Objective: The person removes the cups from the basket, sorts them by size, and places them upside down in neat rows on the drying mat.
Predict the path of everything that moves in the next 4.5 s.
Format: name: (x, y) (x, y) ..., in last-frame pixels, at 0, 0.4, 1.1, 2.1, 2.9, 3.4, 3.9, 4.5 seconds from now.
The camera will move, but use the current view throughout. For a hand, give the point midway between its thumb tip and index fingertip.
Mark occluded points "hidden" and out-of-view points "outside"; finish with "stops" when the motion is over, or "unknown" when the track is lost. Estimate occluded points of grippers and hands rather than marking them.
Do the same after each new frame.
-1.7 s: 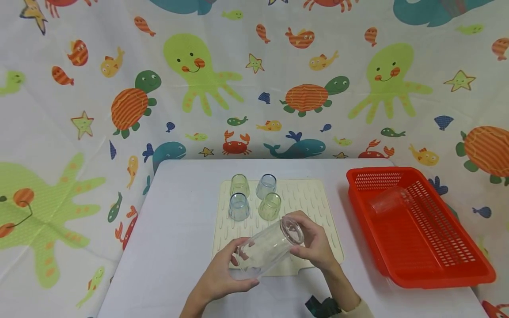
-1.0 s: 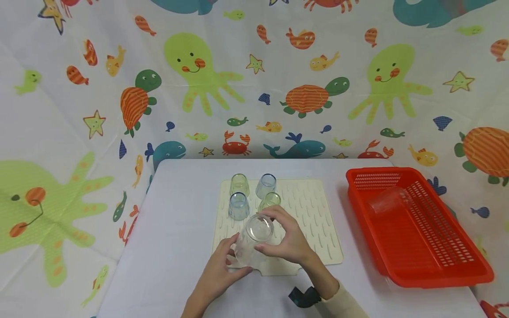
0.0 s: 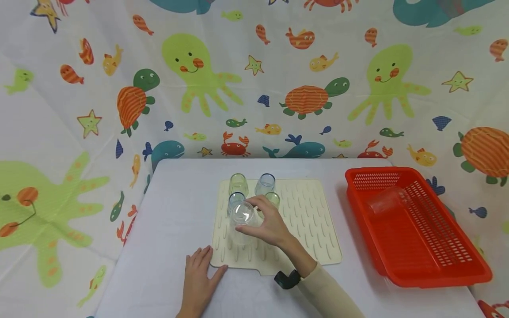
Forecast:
right hand: (235, 216) (231, 217) (230, 220) (237, 215) (259, 204) (284, 191) (322, 181) (363, 182)

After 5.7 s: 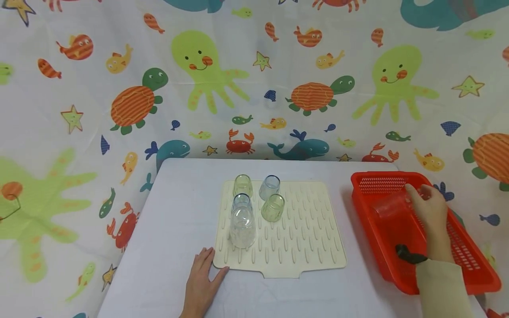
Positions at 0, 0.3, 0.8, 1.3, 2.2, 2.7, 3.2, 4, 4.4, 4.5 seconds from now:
right hand: (416, 186) (419, 192) (409, 201) (403, 201) (400, 197) unknown

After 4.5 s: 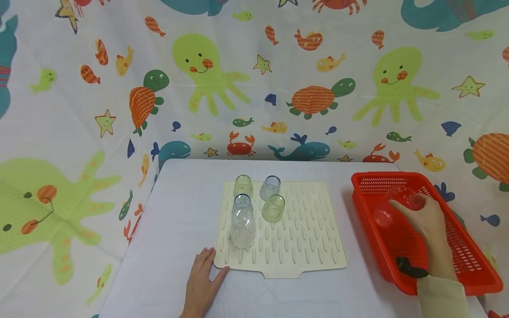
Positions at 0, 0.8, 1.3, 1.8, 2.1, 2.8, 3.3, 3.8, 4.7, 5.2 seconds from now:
tall pink translucent glass: (398, 204) (409, 194) (399, 194) (378, 203) (364, 209) (339, 223) (329, 230) (316, 236) (291, 253) (286, 256)
right hand: (408, 199) (420, 186) (405, 186) (379, 195) (363, 204) (333, 222) (324, 229) (311, 236) (285, 254) (281, 258)

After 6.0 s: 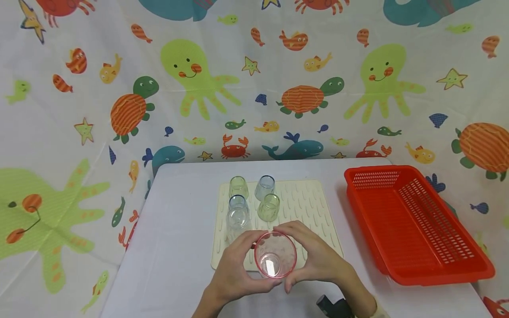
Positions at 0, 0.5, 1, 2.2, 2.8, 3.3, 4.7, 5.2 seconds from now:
tall pink translucent glass: (274, 255) (274, 251) (274, 250) (284, 259) (290, 247) (290, 230) (273, 224) hidden
left hand: (271, 257) (270, 251) (272, 252) (260, 273) (262, 265) (239, 266) (214, 260) unknown
right hand: (272, 258) (273, 258) (271, 255) (303, 245) (292, 230) (283, 219) (267, 216) unknown

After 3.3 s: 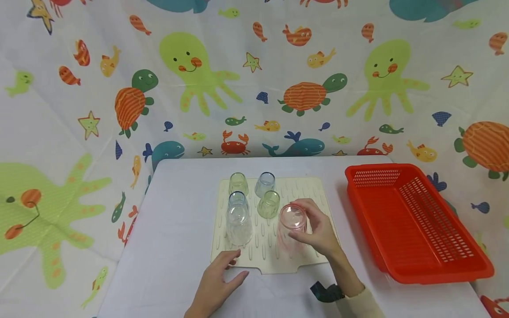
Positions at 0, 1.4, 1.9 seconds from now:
tall pink translucent glass: (292, 230) (274, 223) hidden
left hand: (240, 264) (214, 258) unknown
right hand: (285, 218) (268, 215) unknown

